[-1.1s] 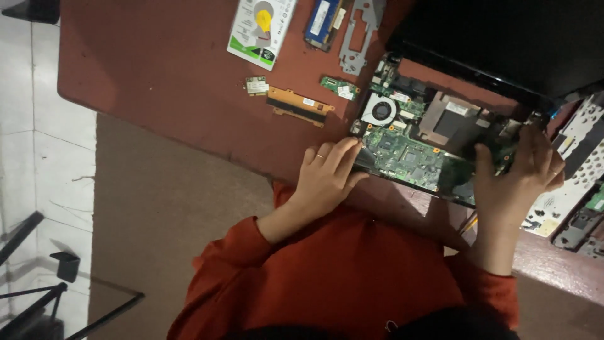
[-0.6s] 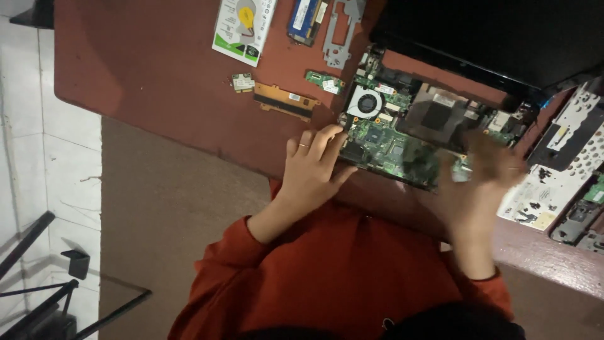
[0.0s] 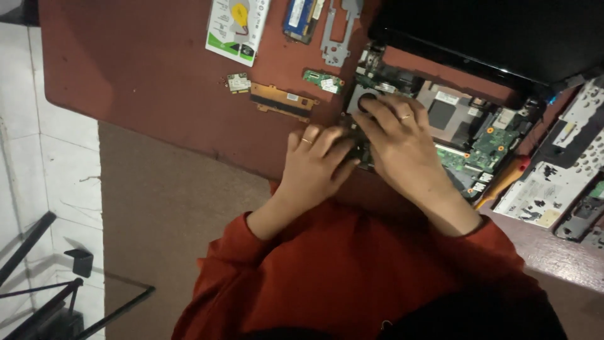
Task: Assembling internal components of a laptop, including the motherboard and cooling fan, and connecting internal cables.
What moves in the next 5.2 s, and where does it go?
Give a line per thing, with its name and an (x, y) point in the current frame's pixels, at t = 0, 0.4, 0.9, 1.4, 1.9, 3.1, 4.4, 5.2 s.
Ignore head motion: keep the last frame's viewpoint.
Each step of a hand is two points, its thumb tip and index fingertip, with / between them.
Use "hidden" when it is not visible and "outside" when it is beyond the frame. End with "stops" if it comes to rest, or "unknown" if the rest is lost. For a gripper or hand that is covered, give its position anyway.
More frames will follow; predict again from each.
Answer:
small green circuit board with white label: (323, 81) (323, 81) (323, 81) (323, 81) (318, 80) (344, 120) (351, 134) (352, 132)
left hand: (356, 161)/(353, 141) (341, 155)/(340, 141) (293, 93)/(292, 77) (304, 69)/(302, 51) (302, 75)/(304, 63) (334, 150)/(341, 111) (328, 110)/(330, 115) (330, 111)/(328, 117)
right hand: (365, 126)/(357, 115) (372, 129)/(362, 119) (429, 132)/(421, 113) (341, 84)/(336, 70) (315, 72)/(318, 71) (364, 145)/(363, 138) (361, 132)/(363, 130) (362, 135)/(365, 131)

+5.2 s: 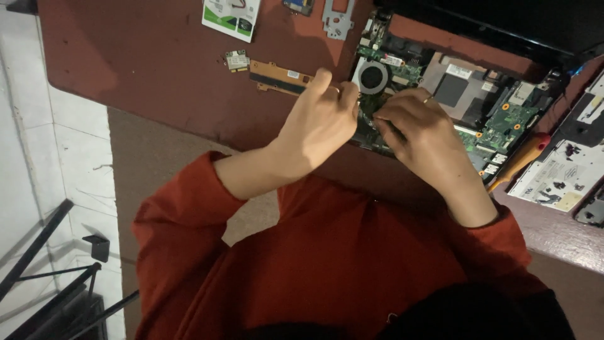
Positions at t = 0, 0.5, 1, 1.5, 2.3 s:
small green circuit board with white label: (364, 115) (367, 117) (363, 110) (355, 106) (355, 106)
left hand: (341, 93)/(339, 100) (342, 91)/(336, 107) (344, 98)/(339, 112) (356, 134)/(362, 110) (341, 136)/(346, 123)
right hand: (376, 119)/(379, 114) (377, 117)/(379, 111) (377, 113)/(380, 111) (373, 121)/(371, 117) (358, 143)/(367, 129)

